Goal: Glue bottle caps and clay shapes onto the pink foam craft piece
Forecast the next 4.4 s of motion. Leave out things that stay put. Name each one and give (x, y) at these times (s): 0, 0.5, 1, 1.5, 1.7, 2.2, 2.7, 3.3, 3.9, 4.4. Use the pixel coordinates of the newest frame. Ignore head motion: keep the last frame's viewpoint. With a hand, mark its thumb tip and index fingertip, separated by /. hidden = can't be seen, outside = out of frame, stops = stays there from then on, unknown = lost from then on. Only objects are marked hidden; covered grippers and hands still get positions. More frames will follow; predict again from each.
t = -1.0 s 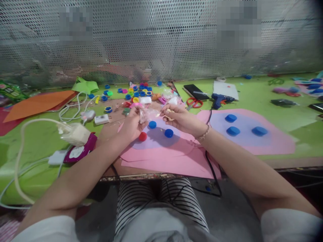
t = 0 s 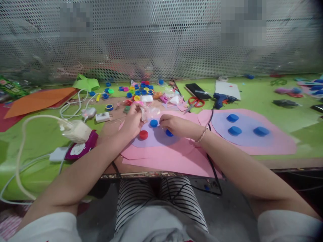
cream-colored clay: hidden hidden (166, 113) (160, 119) (174, 102) (161, 119) (167, 107) (157, 123) (174, 101) (173, 109)
small clear plastic bag: (151, 113) (151, 114) (153, 118) (154, 120) (151, 117) (152, 119) (151, 118) (154, 125) (158, 115) (159, 114)
left hand: (148, 111)/(143, 107) (146, 113)/(144, 106) (152, 118)/(150, 113) (154, 121)/(154, 119) (153, 115)/(149, 114) (153, 116)/(151, 111) (152, 117)/(148, 112) (158, 121)/(152, 118) (155, 117)/(152, 113) (154, 119)/(153, 115)

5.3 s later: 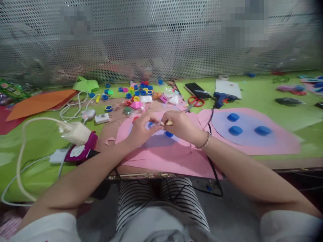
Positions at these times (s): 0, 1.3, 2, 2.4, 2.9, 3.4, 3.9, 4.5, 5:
cream-colored clay: (169, 123) (173, 119) (170, 120) (172, 115) (159, 120) (161, 116) (166, 107) (168, 112) (168, 112)
small clear plastic bag: (159, 127) (158, 127) (159, 129) (159, 126) (157, 127) (156, 125) (153, 121) (152, 120) (147, 122)
left hand: (162, 126)/(159, 123) (158, 120)/(158, 122) (159, 121)/(159, 123) (156, 119)/(157, 121) (154, 121)/(157, 122) (154, 117)/(156, 117) (150, 114)/(152, 114) (151, 115)/(149, 115) (146, 108)/(147, 112)
right hand: (162, 124)/(164, 126) (162, 120)/(164, 123) (164, 122)/(164, 125) (164, 117)/(163, 118) (160, 121)/(156, 119) (162, 118)/(159, 117) (167, 109)/(167, 105) (163, 114)/(167, 110) (164, 112)/(160, 113)

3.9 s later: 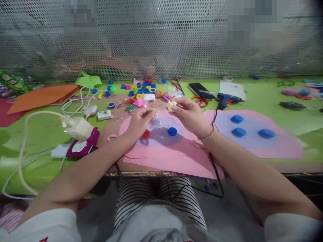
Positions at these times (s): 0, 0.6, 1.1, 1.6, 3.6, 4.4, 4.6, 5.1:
cream-colored clay: (171, 106) (172, 111) (173, 111) (173, 109) hidden hidden hidden (160, 120)
small clear plastic bag: (156, 119) (156, 119) (150, 120) (155, 116) (149, 106) hidden hidden hidden
left hand: (154, 113)/(156, 112) (155, 113)/(153, 113) (150, 106)/(151, 110) (160, 123)/(156, 112) (155, 112)/(153, 105) (167, 122)/(168, 121) (163, 117)/(166, 116) (163, 118)/(166, 114)
right hand: (172, 108)/(172, 104) (167, 113)/(171, 109) (168, 111)/(164, 111) (170, 112)/(167, 105) (184, 101)/(180, 96) (160, 124)/(155, 120) (158, 130)/(151, 115) (167, 116)/(164, 98)

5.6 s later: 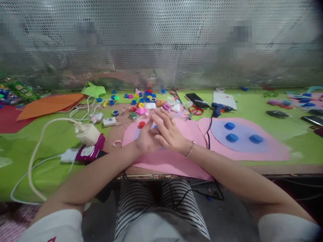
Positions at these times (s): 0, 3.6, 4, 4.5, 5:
left hand: (158, 119)/(169, 123) (142, 108)/(151, 111) (158, 116)/(161, 119) (165, 126)/(164, 130) (162, 121)/(162, 124)
right hand: (155, 137)/(151, 115) (144, 118)/(141, 100) (160, 111)/(157, 98) (159, 139)/(157, 110) (161, 132)/(160, 109)

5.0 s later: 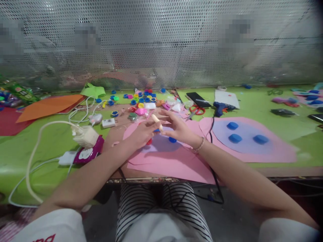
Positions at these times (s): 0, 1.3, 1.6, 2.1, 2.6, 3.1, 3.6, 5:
right hand: (161, 134)/(159, 110) (163, 121)/(159, 122) (161, 126)/(158, 121) (163, 125)/(157, 120) (163, 126)/(157, 122) (162, 125)/(157, 121) (162, 125)/(159, 123) (162, 130)/(157, 127)

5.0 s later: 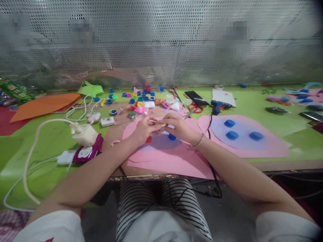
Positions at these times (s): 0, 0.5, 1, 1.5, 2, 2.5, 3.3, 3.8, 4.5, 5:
left hand: (164, 126)/(157, 121) (164, 123)/(157, 121) (164, 124)/(155, 122) (160, 120)/(160, 120) (162, 124)/(158, 123) (160, 120)/(160, 120) (161, 122)/(163, 123) (158, 117)/(163, 125) (160, 119)/(163, 129) (161, 119)/(163, 129)

